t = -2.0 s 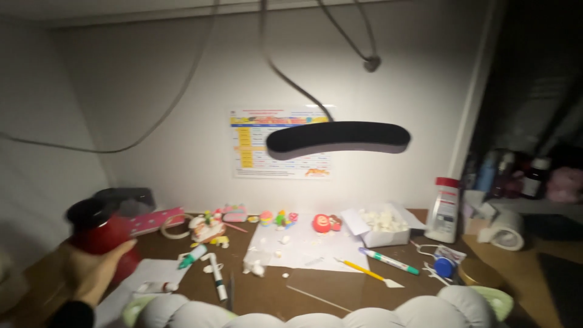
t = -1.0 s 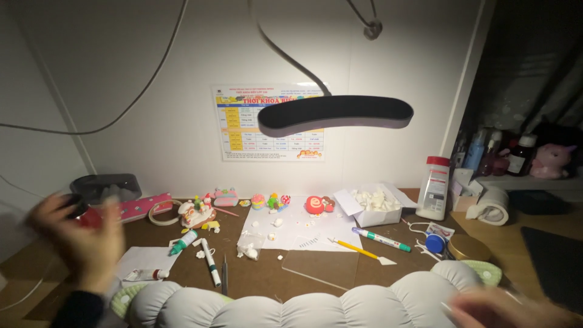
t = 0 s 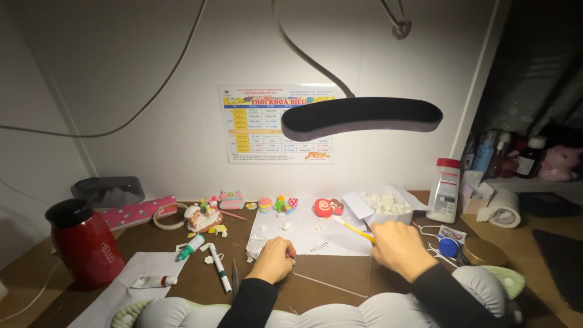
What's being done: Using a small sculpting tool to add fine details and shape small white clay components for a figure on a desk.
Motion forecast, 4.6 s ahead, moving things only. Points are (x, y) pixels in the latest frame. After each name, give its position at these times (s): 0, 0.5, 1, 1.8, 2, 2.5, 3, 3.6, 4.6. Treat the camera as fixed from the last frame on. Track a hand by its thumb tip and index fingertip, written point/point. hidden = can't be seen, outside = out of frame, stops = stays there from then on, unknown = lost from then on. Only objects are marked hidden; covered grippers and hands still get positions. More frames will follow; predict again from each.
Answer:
yellow sculpting tool: (361, 233) (390, 229) (353, 225) (353, 230) (355, 229) (356, 235) (359, 235) (359, 235) (278, 295)
small white clay piece: (297, 250) (301, 242) (303, 239) (303, 236) (307, 237) (304, 238) (309, 237) (305, 240) (221, 312)
left hand: (288, 260)/(293, 259) (301, 241)/(295, 251) (301, 239)/(305, 245) (303, 238)/(303, 241) (306, 238)/(302, 241) (304, 239)/(304, 236) (307, 238)/(303, 244) (304, 242)/(305, 247) (222, 316)/(226, 303)
right hand: (380, 245)/(382, 240) (378, 234)/(381, 248) (345, 224)/(344, 231) (344, 231)/(345, 239) (347, 232)/(348, 239) (347, 233)/(349, 242) (349, 235)/(352, 243) (349, 237)/(352, 245) (261, 321)/outside

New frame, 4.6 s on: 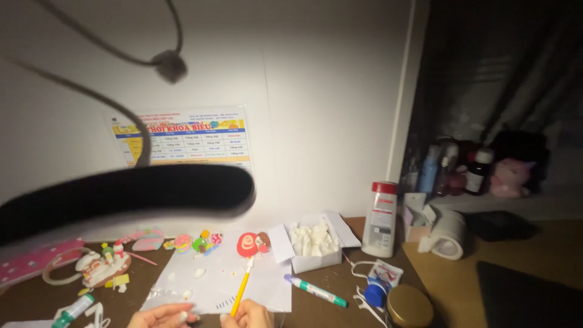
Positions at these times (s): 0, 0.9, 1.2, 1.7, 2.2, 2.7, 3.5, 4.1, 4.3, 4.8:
yellow sculpting tool: (240, 292) (317, 227) (372, 201) (383, 191) (361, 219) (341, 217) (338, 239) (336, 239) (336, 241) (336, 245)
small white clay piece: (185, 315) (257, 246) (256, 247) (260, 249) (259, 251) (258, 244) (264, 247) (266, 252) (264, 256) (266, 259)
left hand: (186, 319)/(191, 306) (254, 245)/(260, 251) (256, 247)/(258, 252) (257, 250)/(258, 248) (258, 253)/(259, 247) (257, 245)/(259, 250) (265, 249)/(265, 253) (265, 254)/(266, 250) (264, 257)/(266, 251) (267, 263)/(270, 261)
right hand: (223, 318)/(239, 326) (312, 229)/(310, 235) (374, 195)/(377, 196) (387, 190)/(389, 193) (368, 218)/(367, 221) (349, 215)/(345, 216) (339, 233)/(337, 239) (337, 233)/(334, 238) (337, 233)/(333, 239) (337, 238)/(338, 244)

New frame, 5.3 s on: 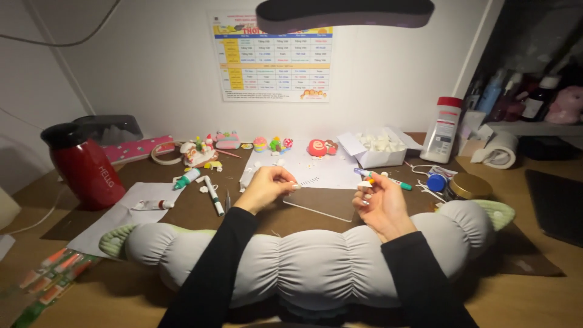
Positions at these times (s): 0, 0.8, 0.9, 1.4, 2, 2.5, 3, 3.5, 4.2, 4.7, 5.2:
yellow sculpting tool: (369, 182) (369, 181) (368, 180) (337, 131) (333, 160) stops
small white clay piece: (295, 186) (302, 181) (301, 178) (299, 173) (300, 176) stops
left hand: (295, 188)/(294, 182) (302, 182)/(303, 183) (300, 179)/(305, 183) (301, 174)/(308, 178) (299, 172)/(303, 179) (301, 174)/(303, 181) (301, 177)/(304, 182) (299, 173)/(301, 182) (298, 176)/(301, 182) stops
right hand: (371, 174)/(368, 181) (370, 171)/(365, 178) (370, 170)/(365, 178) (318, 137)/(320, 143) (320, 161)/(319, 164) (320, 162)/(319, 164) (320, 167)/(319, 165) (316, 170)/(313, 166) (324, 164)/(321, 162) (317, 168)/(314, 165) (317, 168)/(314, 165)

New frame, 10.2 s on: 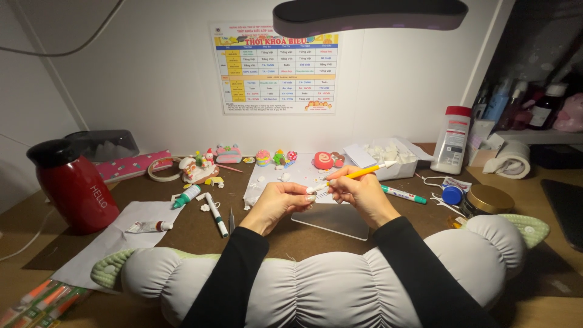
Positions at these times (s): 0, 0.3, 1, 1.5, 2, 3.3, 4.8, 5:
left hand: (313, 198)/(311, 193) (308, 189)/(311, 196) stops

